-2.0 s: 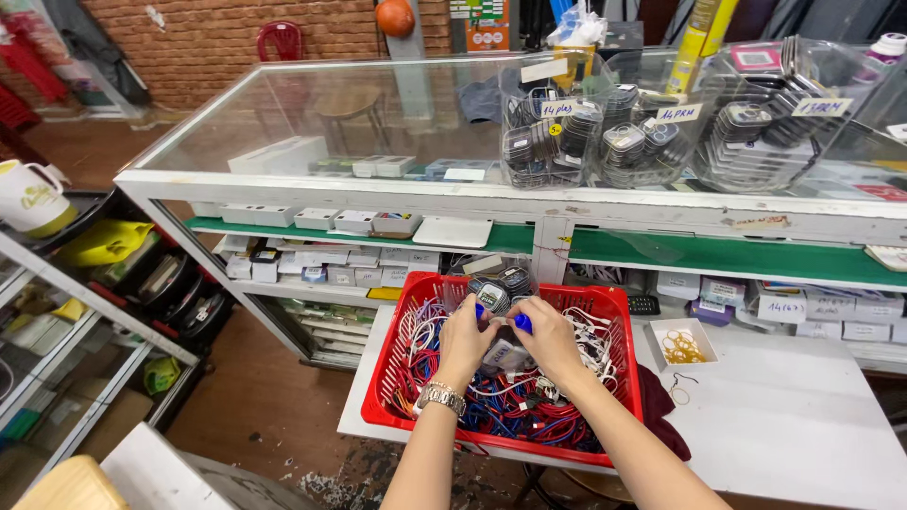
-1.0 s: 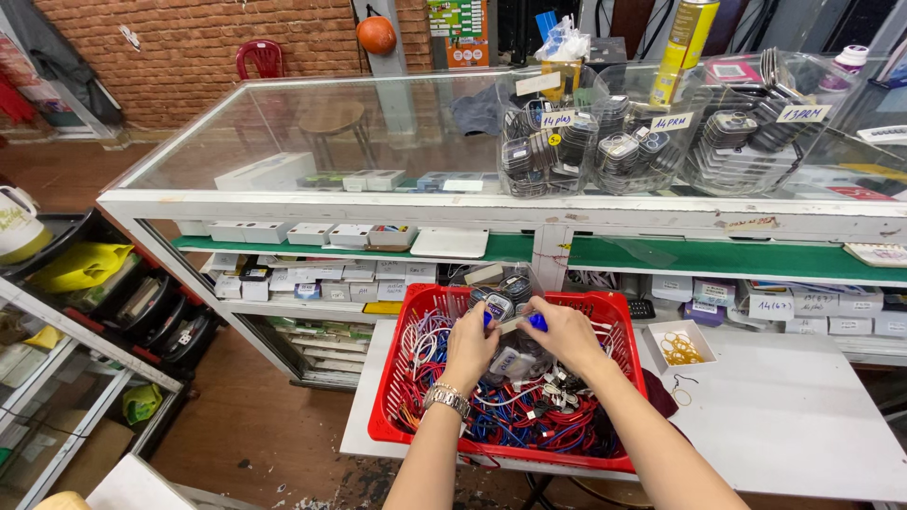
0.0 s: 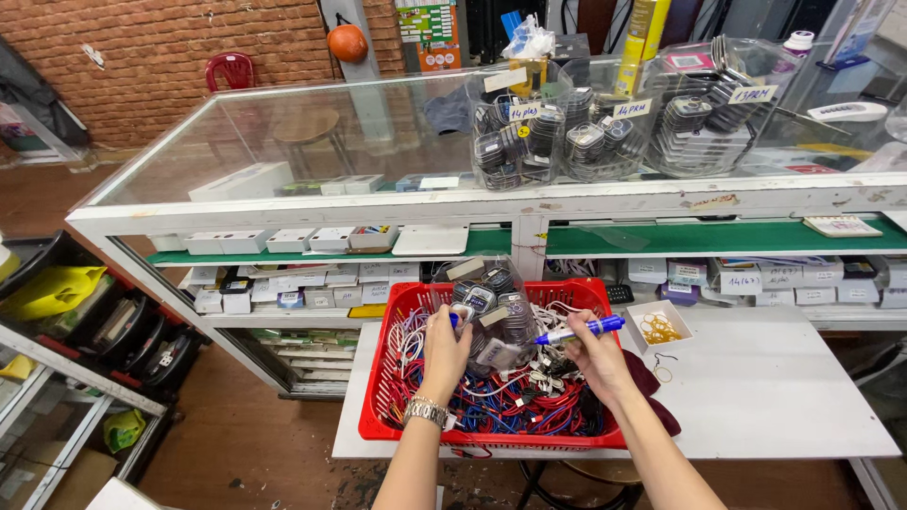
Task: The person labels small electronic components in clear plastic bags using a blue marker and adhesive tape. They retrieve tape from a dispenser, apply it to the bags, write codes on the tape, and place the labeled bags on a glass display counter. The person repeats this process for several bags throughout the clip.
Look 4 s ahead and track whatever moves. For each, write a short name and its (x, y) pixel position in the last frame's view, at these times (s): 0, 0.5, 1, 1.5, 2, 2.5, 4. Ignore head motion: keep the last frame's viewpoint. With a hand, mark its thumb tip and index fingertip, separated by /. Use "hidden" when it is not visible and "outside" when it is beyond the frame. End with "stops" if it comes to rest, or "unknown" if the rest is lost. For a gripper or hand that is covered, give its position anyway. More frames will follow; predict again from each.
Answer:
blue marker: (581, 330) (553, 308) (574, 334) (544, 326) (534, 320) (538, 320) (542, 317)
blue marker cap: (455, 322) (477, 313) (475, 309) (473, 293) (473, 283) stops
clear plastic container of small parts: (490, 315) (503, 314) (504, 313) (500, 305) stops
left hand: (469, 325)/(459, 317) (492, 314)/(482, 310) (492, 313)/(479, 312) (489, 298)/(477, 294) (488, 291)/(476, 289) stops
right hand: (573, 315)/(569, 326) (537, 307)/(537, 289) (548, 326)/(550, 319) (513, 316)/(522, 312) (507, 311)/(514, 305) (509, 308)/(516, 302) (516, 302)/(524, 300)

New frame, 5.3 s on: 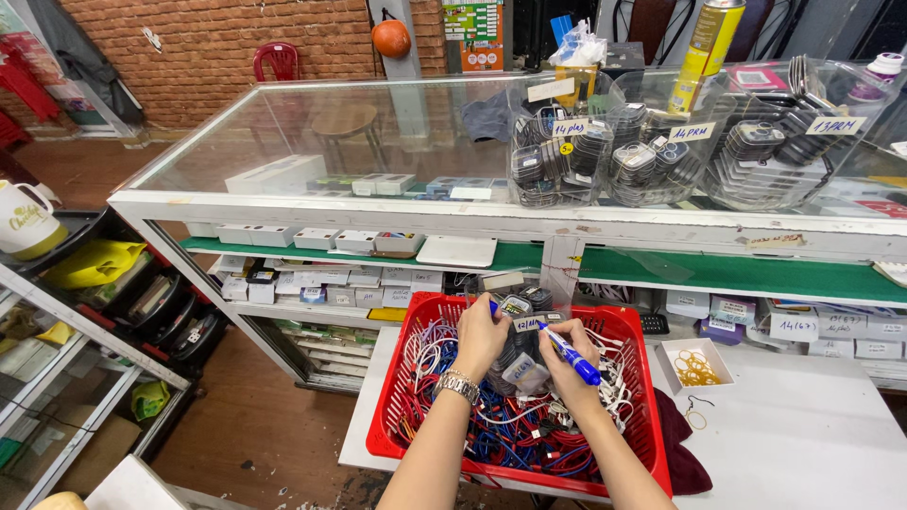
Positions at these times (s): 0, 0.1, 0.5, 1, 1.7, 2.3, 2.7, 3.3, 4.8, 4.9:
blue marker: (570, 354) (571, 354) (575, 355) (572, 353) (574, 354) (604, 356) (579, 370) (594, 366) (648, 341) (645, 341)
blue marker cap: (493, 308) (493, 308) (494, 306) (493, 307) (493, 307) (485, 324) (485, 325) (488, 329) (607, 367) (605, 368)
right hand: (542, 334)/(553, 333) (542, 333)/(553, 333) (545, 333)/(555, 332) (544, 331)/(555, 332) (547, 332)/(559, 332) (571, 335)/(579, 334) (548, 350)/(557, 348) (557, 342)/(563, 343) (664, 338)/(652, 329) (659, 335)/(648, 328)

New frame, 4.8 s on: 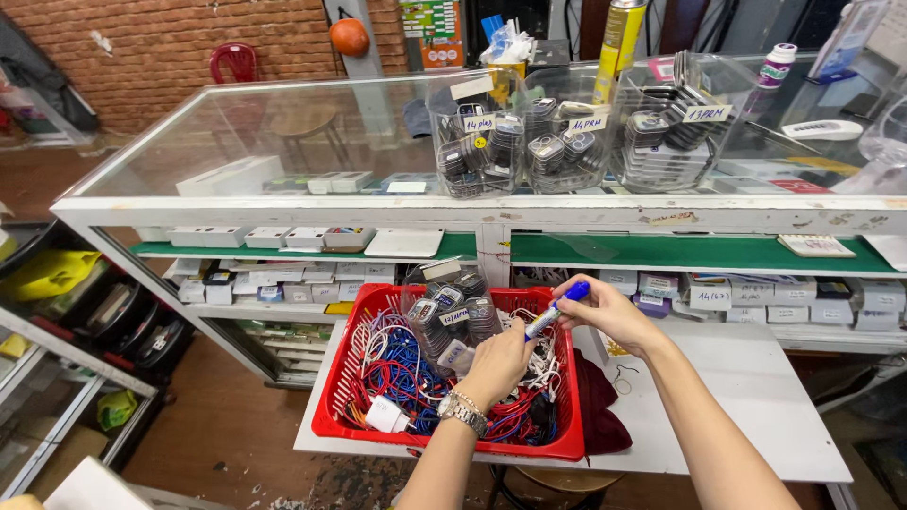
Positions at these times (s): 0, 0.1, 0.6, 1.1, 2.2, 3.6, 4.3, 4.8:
blue marker: (557, 309) (556, 309) (549, 335) (535, 383) stops
blue marker cap: (526, 336) (526, 337) (525, 360) (538, 405) stops
clear plastic container of small parts: (451, 317) (451, 317) (451, 317) (451, 317) (539, 312) (774, 134) stops
left hand: (535, 340)/(520, 337) (535, 338)/(521, 337) (530, 359)/(524, 357) (417, 353)/(410, 354) (474, 299)/(489, 300) (762, 197)/(747, 172) (519, 296)/(521, 294) (565, 308)/(567, 306)
right hand: (561, 303)/(555, 296) (560, 301)/(554, 296) (554, 322)/(552, 328) (516, 338)/(520, 310) (560, 338)/(568, 316) (791, 172)/(818, 149) (549, 301)/(541, 294) (607, 329)/(601, 335)

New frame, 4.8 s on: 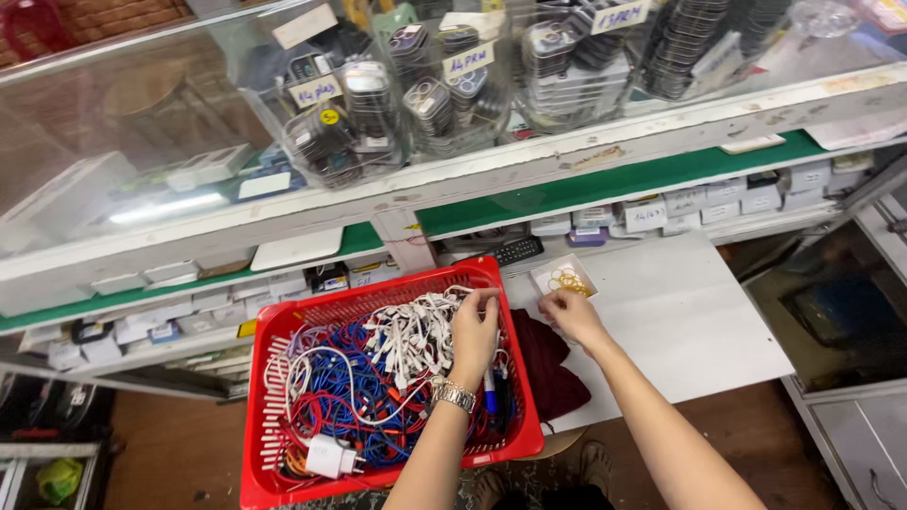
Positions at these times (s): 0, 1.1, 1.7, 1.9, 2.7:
thin dark twist tie: hidden (589, 314) (578, 338) (559, 332) (548, 314)
left hand: (495, 299)/(497, 294) (558, 329)/(556, 318) (559, 334)/(558, 331) (548, 337)/(548, 331) (545, 317)/(524, 297)
right hand: (547, 297)/(543, 302) (592, 331)/(593, 328) (580, 282)/(582, 274) (580, 288)/(585, 273) (539, 304)/(536, 306)

